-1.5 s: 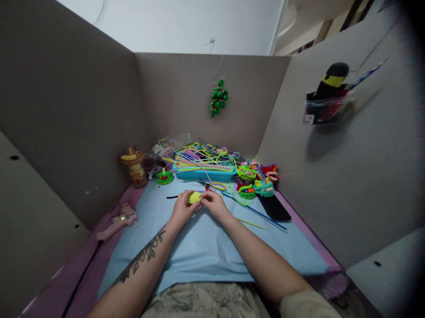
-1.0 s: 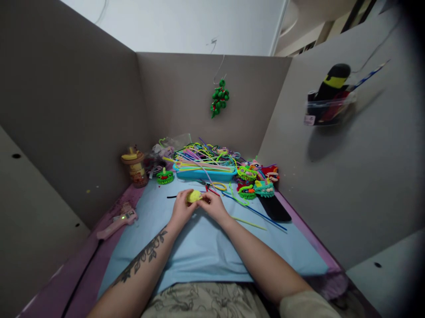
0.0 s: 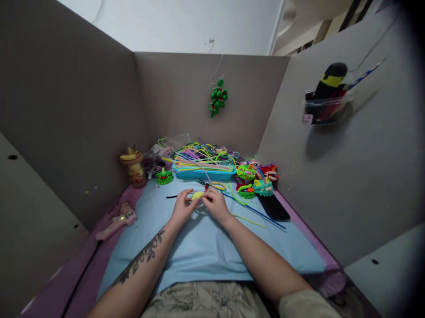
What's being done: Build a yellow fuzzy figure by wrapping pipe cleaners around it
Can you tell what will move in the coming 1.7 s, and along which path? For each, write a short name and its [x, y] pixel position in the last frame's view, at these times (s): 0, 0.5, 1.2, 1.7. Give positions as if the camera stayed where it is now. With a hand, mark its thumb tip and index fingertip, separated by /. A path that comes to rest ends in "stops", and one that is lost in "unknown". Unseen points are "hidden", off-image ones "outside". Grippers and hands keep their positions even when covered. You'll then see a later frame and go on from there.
left hand: [198, 199]/[194, 191] [197, 198]/[196, 204] [197, 198]/[194, 200] [195, 195]/[191, 194]

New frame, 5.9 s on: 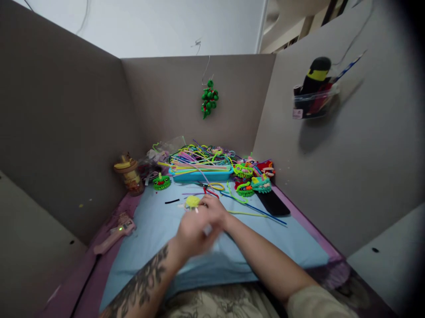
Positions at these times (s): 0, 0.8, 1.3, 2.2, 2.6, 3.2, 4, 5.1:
yellow fuzzy pipe cleaner figure: [193, 202] [198, 199] [197, 193] [197, 195] [201, 191] [196, 194] stops
left hand: [206, 208]/[207, 205] [195, 203]/[196, 196] [197, 202]/[192, 193] [197, 200]/[194, 194] [194, 199]/[192, 199] [195, 201]/[195, 198] [198, 204]/[197, 197] [196, 201]/[191, 192]
right hand: [200, 207]/[198, 208] [202, 202]/[201, 205] [202, 199]/[201, 202] [201, 199]/[203, 198] [204, 195]/[206, 198] [200, 199]/[201, 201] stops

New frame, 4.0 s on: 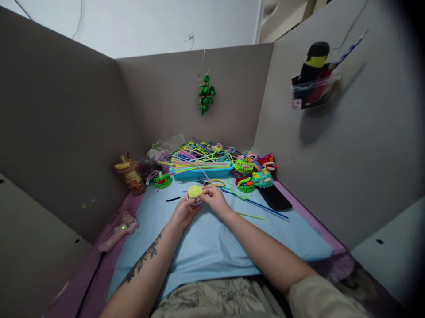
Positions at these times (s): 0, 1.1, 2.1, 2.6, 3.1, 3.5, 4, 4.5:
left hand: [198, 200]/[197, 193] [196, 197]/[191, 188] [195, 196]/[190, 190] [194, 196]/[189, 189] [193, 195]/[187, 189] [196, 196]/[193, 190] [196, 196]/[190, 185] [195, 197]/[195, 190]

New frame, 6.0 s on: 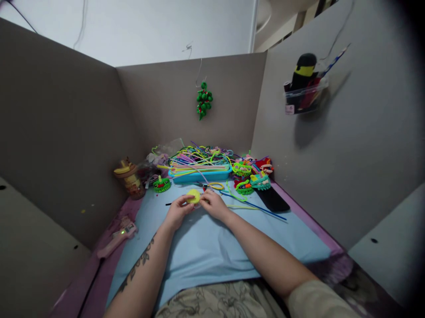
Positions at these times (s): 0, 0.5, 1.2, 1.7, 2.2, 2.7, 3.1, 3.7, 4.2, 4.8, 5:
yellow fuzzy pipe cleaner figure: [193, 197] [193, 198] [179, 191] [187, 194] [191, 196] [194, 196] [187, 192] [189, 192] [185, 192] [184, 190] [188, 191]
left hand: [195, 205]/[194, 197] [196, 204]/[194, 198] [181, 196]/[177, 191] [188, 199]/[185, 194] [191, 202]/[189, 196] [193, 203]/[191, 198] [187, 199]/[183, 193] [186, 200]/[184, 194] [185, 197]/[182, 193] [186, 196]/[181, 193] [190, 199]/[185, 193]
right hand: [200, 201]/[198, 203] [200, 202]/[198, 205] [217, 186]/[214, 187] [212, 185]/[211, 186] [213, 183]/[214, 184] [200, 198]/[203, 197] [201, 198]/[201, 187] [188, 209]/[186, 208] [178, 235]/[180, 237] [198, 195]/[194, 193] [198, 194]/[194, 193]

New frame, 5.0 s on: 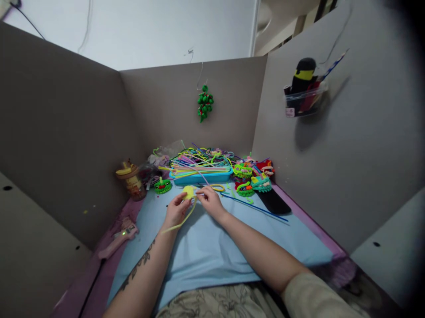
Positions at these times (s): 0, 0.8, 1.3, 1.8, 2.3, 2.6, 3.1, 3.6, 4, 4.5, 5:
left hand: [191, 200]/[186, 195] [197, 205]/[193, 199] [196, 205]/[192, 199] [195, 204]/[191, 199] [195, 204]/[191, 199] [196, 203]/[191, 199] [197, 205]/[193, 199] [195, 203]/[192, 198] [189, 200]/[185, 197] stops
right hand: [199, 195]/[195, 194] [197, 202]/[197, 202] stops

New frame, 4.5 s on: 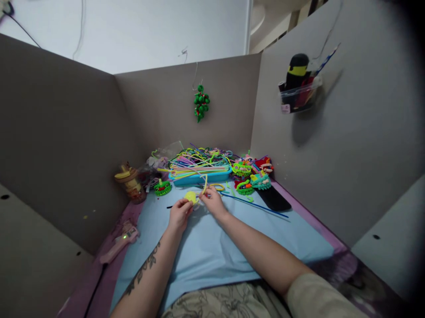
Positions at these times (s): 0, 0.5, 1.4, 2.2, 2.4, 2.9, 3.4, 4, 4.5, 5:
right hand: [199, 195]/[199, 197] [195, 200]/[196, 201] [199, 195]/[199, 193] [202, 191]/[206, 198] [199, 194]/[203, 199] [207, 192]/[207, 186] [213, 186]/[209, 185] [210, 188]/[210, 186] [205, 194]/[207, 192] [199, 200]/[200, 201]

